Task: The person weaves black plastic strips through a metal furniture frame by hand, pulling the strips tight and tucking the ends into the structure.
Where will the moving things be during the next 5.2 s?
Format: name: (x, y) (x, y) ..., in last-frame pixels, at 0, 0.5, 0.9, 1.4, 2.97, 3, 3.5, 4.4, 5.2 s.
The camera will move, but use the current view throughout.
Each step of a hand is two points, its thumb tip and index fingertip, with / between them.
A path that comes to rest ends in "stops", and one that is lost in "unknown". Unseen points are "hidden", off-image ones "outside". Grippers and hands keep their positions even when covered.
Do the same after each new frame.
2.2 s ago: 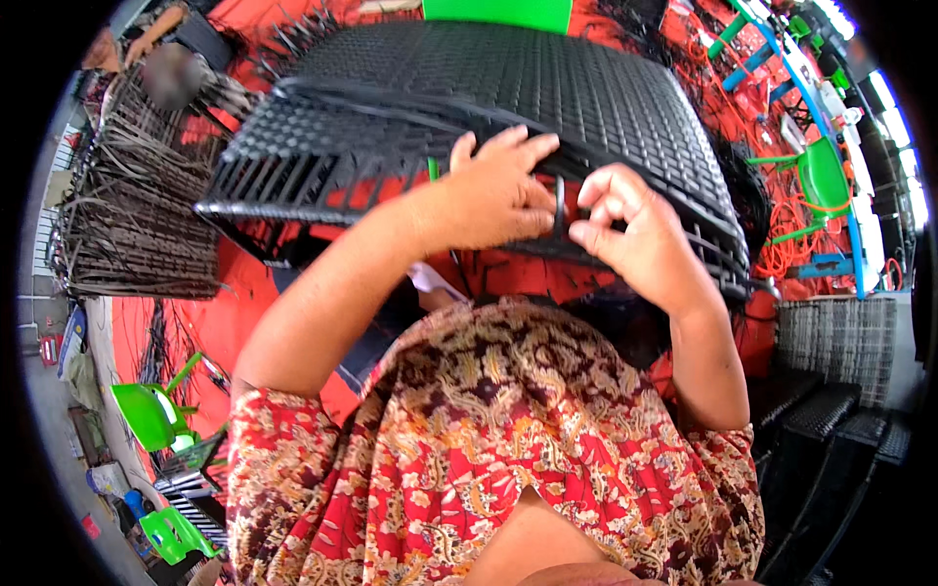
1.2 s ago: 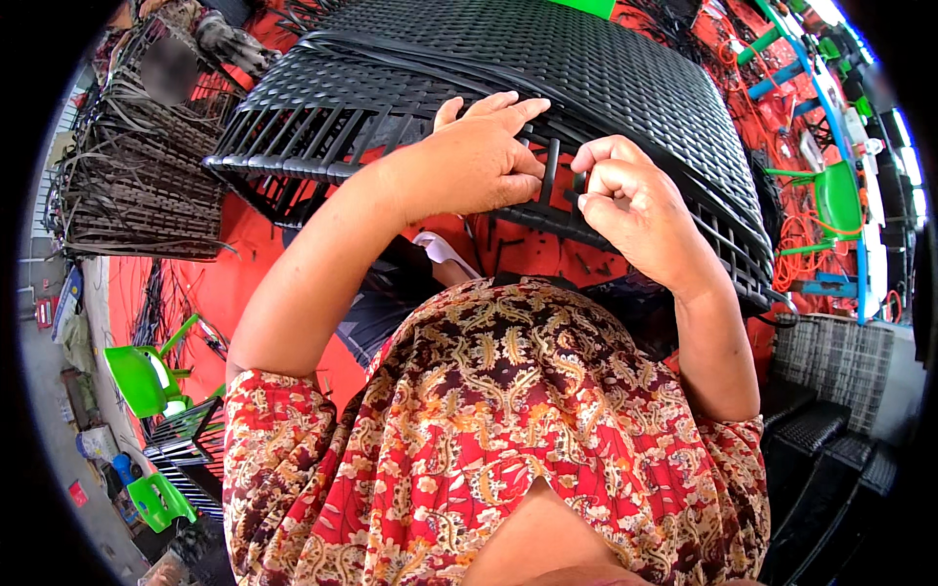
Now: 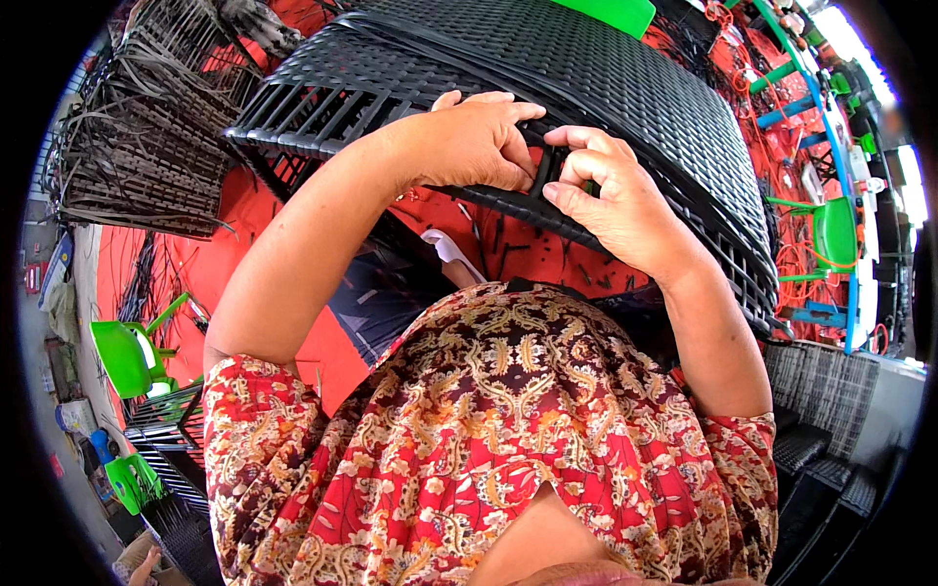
black plastic weaving strip: (539, 183) (491, 146) (500, 162) (500, 154) (405, 120) (408, 123) (407, 118) (371, 108) (335, 100)
left hand: (522, 190)/(518, 180) (474, 143)/(474, 149) (478, 161)/(471, 161) (482, 163)/(478, 162) (376, 116)/(384, 111) (377, 119)/(385, 111) (386, 118)/(386, 123) (354, 123)/(356, 127) (318, 108)/(321, 105)
right hand: (551, 197)/(575, 197) (507, 158)/(516, 157) (514, 162)/(536, 170) (508, 161)/(521, 150) (421, 120)/(440, 131) (425, 120)/(446, 134) (418, 111)/(434, 110) (381, 113)/(397, 116) (341, 106)/(356, 120)

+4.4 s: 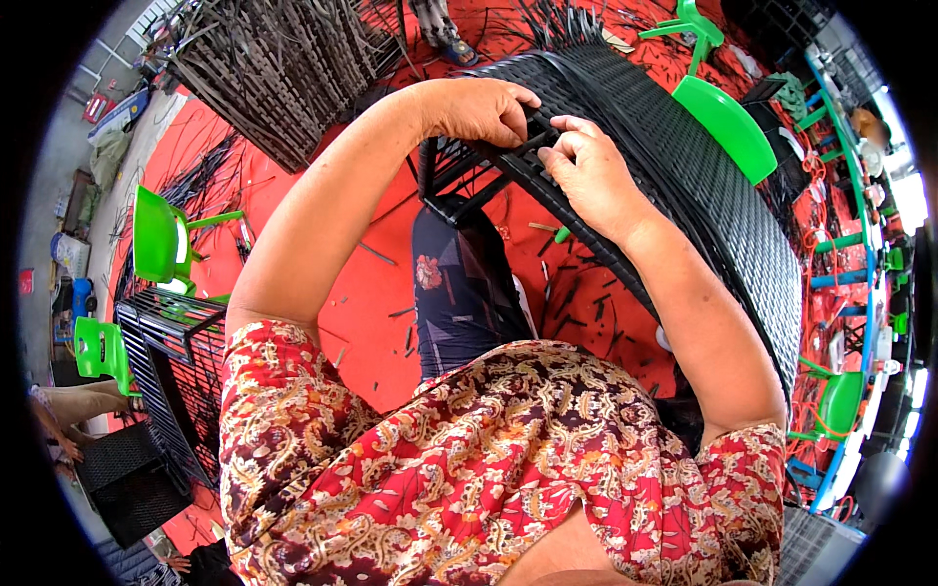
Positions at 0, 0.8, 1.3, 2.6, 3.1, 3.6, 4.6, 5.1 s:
black plastic weaving strip: (532, 145) (501, 120) (496, 117) (457, 90) (611, 258) (661, 316) (615, 241) (622, 286)
left hand: (513, 151)/(509, 154) (480, 118)/(481, 115) (481, 118)/(480, 120) (443, 97)/(444, 102) (308, 74)/(313, 65) (298, 69)/(318, 65) (311, 67)/(305, 65) (254, 48)/(256, 30)
right hand: (541, 156)/(549, 164) (512, 131)/(514, 149) (503, 125)/(514, 127) (460, 107)/(476, 114) unknown

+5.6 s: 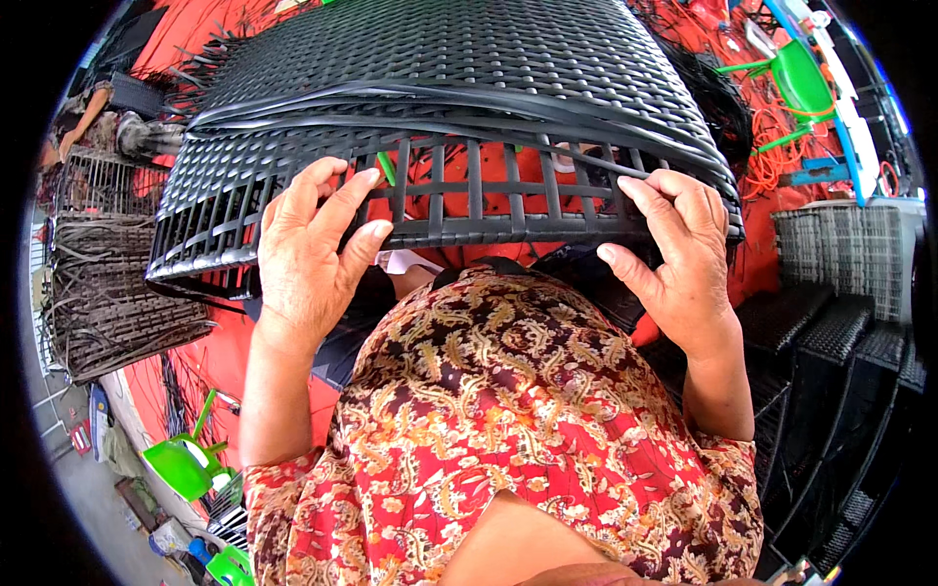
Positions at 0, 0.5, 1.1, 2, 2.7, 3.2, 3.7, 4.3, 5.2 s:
black plastic weaving strip: (476, 188) (449, 214) (464, 223) (334, 228) (266, 233) (227, 224) (327, 179) (447, 194) hidden
left hand: (383, 232)/(370, 183) (401, 248)/(388, 206) (429, 250)/(419, 204) (262, 225)/(254, 210) (190, 221)/(203, 234) (161, 221)/(181, 226) (161, 231)/(180, 237) (135, 230)/(129, 255) (126, 252)/(122, 272)
right hand: (609, 252)/(634, 185) (559, 261)/(568, 202) (519, 251)/(511, 194) (398, 241)/(377, 187) (335, 244)/(315, 208) (251, 245)/(251, 230) (290, 300)/(247, 278) (453, 310)/(456, 293) (568, 226)/(580, 161)

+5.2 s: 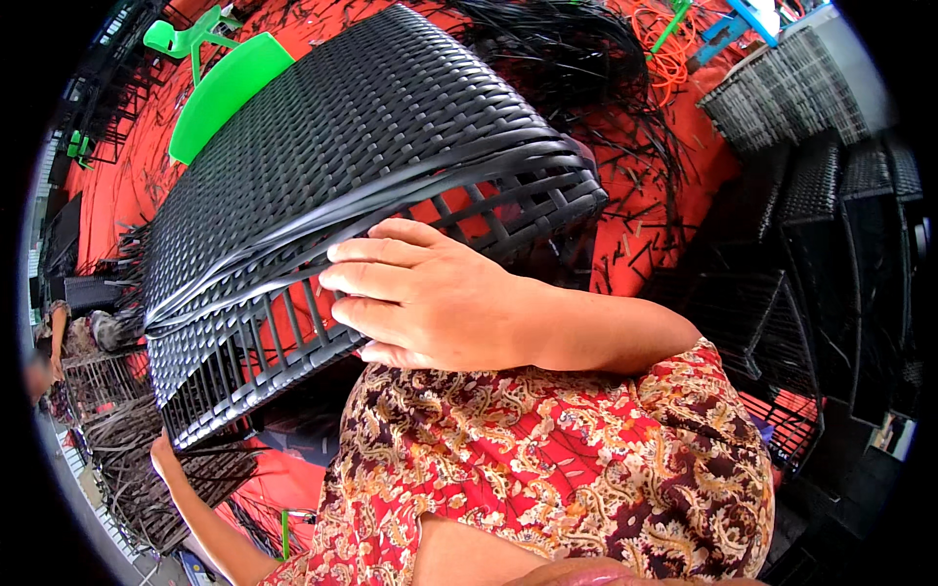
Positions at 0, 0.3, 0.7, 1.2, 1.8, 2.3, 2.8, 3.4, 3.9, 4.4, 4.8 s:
black plastic weaving strip: hidden hidden (548, 174) (466, 231) (587, 93) (605, 98) (650, 112) (569, 88) (464, 105) (465, 131) (513, 169)
left hand: (163, 423)/(166, 439) (139, 387)/(139, 380) (366, 273)/(371, 244) (299, 342)/(305, 317) (172, 373)/(179, 381) (666, 144)/(645, 161) (692, 61)/(683, 113) (564, 32)/(556, 74) (445, 94)/(442, 128) (429, 155)/(431, 151) (462, 264)/(470, 212)
right hand: (377, 346)/(356, 308) (523, 237)/(521, 215) (594, 203)/(585, 188) (364, 349)/(328, 315) (627, 35)/(616, 21) (462, 289)/(435, 244) (472, 290)/(481, 284) (414, 171)/(421, 152) (514, 94)/(540, 98) (499, 134)/(518, 130) (543, 146)/(580, 150)

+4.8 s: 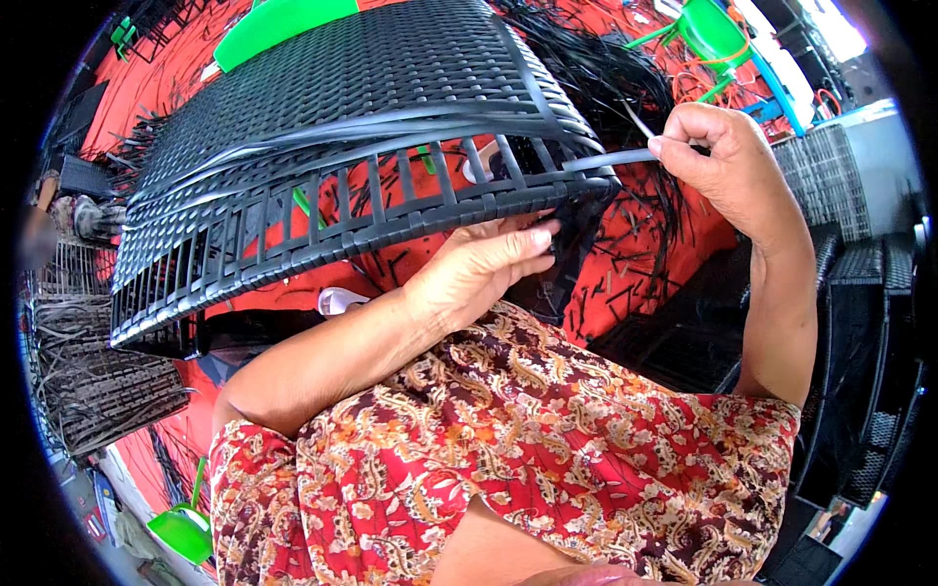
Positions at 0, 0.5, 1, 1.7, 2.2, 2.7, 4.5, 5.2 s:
black plastic weaving strip: (616, 158) (593, 165) (585, 166) (525, 177) (532, 167) (489, 180) (469, 175) (392, 179)
left hand: (539, 234)/(543, 191) (519, 196)/(536, 164) (513, 201)/(534, 174) (504, 218)/(512, 180) (459, 202)/(490, 161) (452, 214)/(467, 171) (403, 219)/(416, 181) (347, 225)/(376, 194)
right hand: (654, 146)/(680, 162) (634, 153)/(662, 171) (613, 158)/(636, 165) (540, 173)/(538, 164) (546, 159)/(552, 143) (513, 175)/(500, 158) (491, 169)/(491, 153) (396, 166)/(404, 163)

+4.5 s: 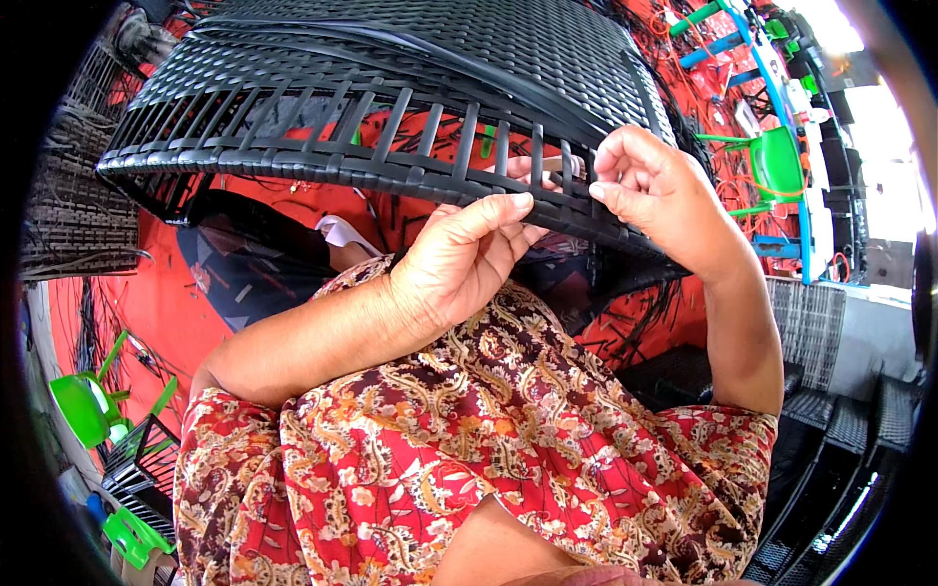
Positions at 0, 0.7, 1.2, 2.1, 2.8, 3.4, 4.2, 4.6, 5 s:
black plastic weaving strip: (583, 188) (527, 154) (536, 170) (498, 163) (526, 171) (514, 131) (480, 155) (456, 147) (438, 122)
left hand: (519, 193)/(533, 166) (461, 168)/(495, 157) (467, 172)/(490, 155) (462, 185)/(474, 153) (463, 179)/(492, 161) (463, 183)/(486, 166) (433, 165)/(444, 157) (421, 168)/(425, 159) (372, 154)/(406, 133)
right hand: (598, 193)/(605, 180) (544, 147)/(545, 148) (548, 171)/(559, 157) (519, 165)/(513, 157) (542, 176)/(549, 171) (520, 133)/(525, 140) (493, 152)/(497, 130) (482, 150)/(479, 141) (446, 109)/(449, 105)

